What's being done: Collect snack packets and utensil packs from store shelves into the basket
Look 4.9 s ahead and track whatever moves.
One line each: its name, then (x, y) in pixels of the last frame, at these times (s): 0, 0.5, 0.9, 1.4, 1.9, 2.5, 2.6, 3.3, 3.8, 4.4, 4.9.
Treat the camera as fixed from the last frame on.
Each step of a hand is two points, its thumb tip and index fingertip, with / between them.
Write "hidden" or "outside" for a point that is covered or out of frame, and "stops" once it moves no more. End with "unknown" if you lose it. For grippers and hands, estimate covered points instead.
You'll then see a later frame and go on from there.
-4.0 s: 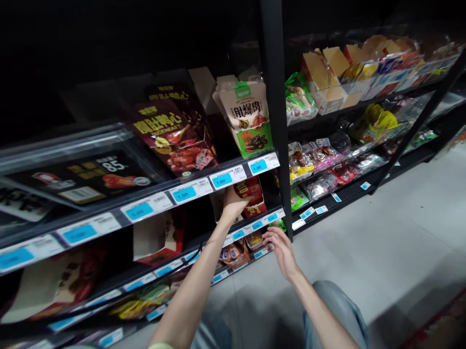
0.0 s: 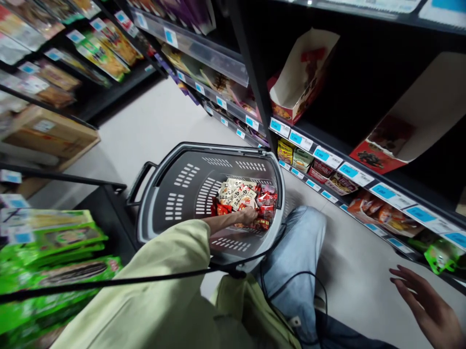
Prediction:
dark red snack packets with yellow lettering: hidden (229, 170) (375, 236) (406, 269) (406, 265) outside outside (424, 269) (433, 279) (402, 268) (424, 273)
right hand: (396, 284)/(396, 269) (402, 279)/(399, 262) (423, 287)/(390, 251) (444, 290)/(394, 263) (405, 297)/(408, 266) outside (452, 309)/(461, 297) (447, 293)/(433, 272) (449, 296)/(445, 286) (427, 289)/(410, 261) (417, 287)/(413, 274)

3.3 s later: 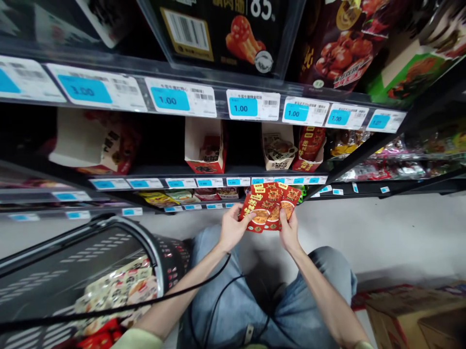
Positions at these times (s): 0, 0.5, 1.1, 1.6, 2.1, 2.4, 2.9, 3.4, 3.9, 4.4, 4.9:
dark red snack packets with yellow lettering: (269, 207) (271, 208) (263, 215) (268, 209) (290, 205) (296, 216) (297, 211) (312, 150) (311, 148) (316, 149) (309, 151)
left hand: (259, 214)/(249, 209) (256, 215)/(257, 210) (259, 212)/(247, 195) (271, 216)/(264, 203) (290, 218)/(287, 191) (295, 224)/(294, 207) (297, 221)/(287, 206) (313, 159)/(308, 144) (307, 150)/(313, 134) (311, 146)/(331, 141) (310, 158)/(313, 165)
right hand: (282, 209)/(281, 203) (282, 210)/(285, 206) (272, 215)/(268, 207) (268, 219)/(268, 213) (289, 221)/(289, 208) (297, 226)/(297, 215) (311, 206)/(311, 201) (316, 204)/(319, 193) (310, 209)/(312, 198) (308, 213)/(308, 202) (304, 215)/(303, 206)

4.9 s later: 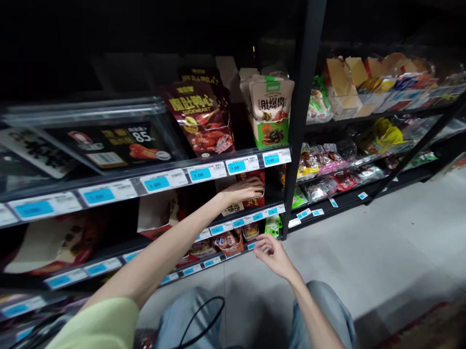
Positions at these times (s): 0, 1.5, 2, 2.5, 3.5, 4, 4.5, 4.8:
bunch of glossy bright red snack packets: hidden outside outside outside (165, 297) (208, 265) (202, 268) (202, 264)
right hand: (254, 251)/(256, 241) (227, 260)/(236, 249) (234, 263)/(242, 252) (234, 263)/(242, 253) (198, 284)/(210, 267) (212, 264)/(226, 254) (205, 265)/(223, 251) (207, 262)/(225, 247)

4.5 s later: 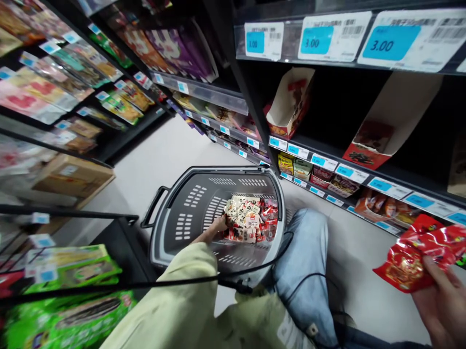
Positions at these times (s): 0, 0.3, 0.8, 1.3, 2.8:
bunch of glossy bright red snack packets: (418, 254) (433, 256) outside outside outside
single glossy bright red snack packet: (222, 212) (220, 202) (448, 278) outside outside
right hand: (420, 252)/(425, 246) (429, 254)/(433, 243) (447, 274)/(452, 258) (460, 272)/outside outside

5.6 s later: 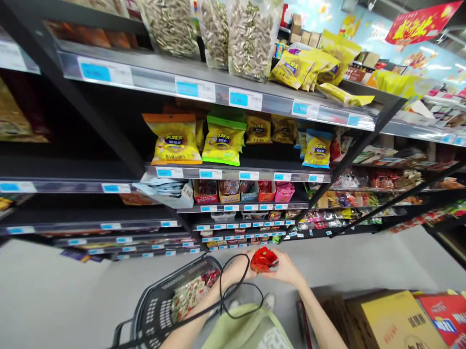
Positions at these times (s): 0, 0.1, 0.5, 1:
bunch of glossy bright red snack packets: (264, 260) (270, 258) (290, 248) (284, 221)
right hand: (263, 274)/(265, 258) (271, 274)/(269, 253) (287, 258)/(289, 247) (286, 220)/(286, 215)

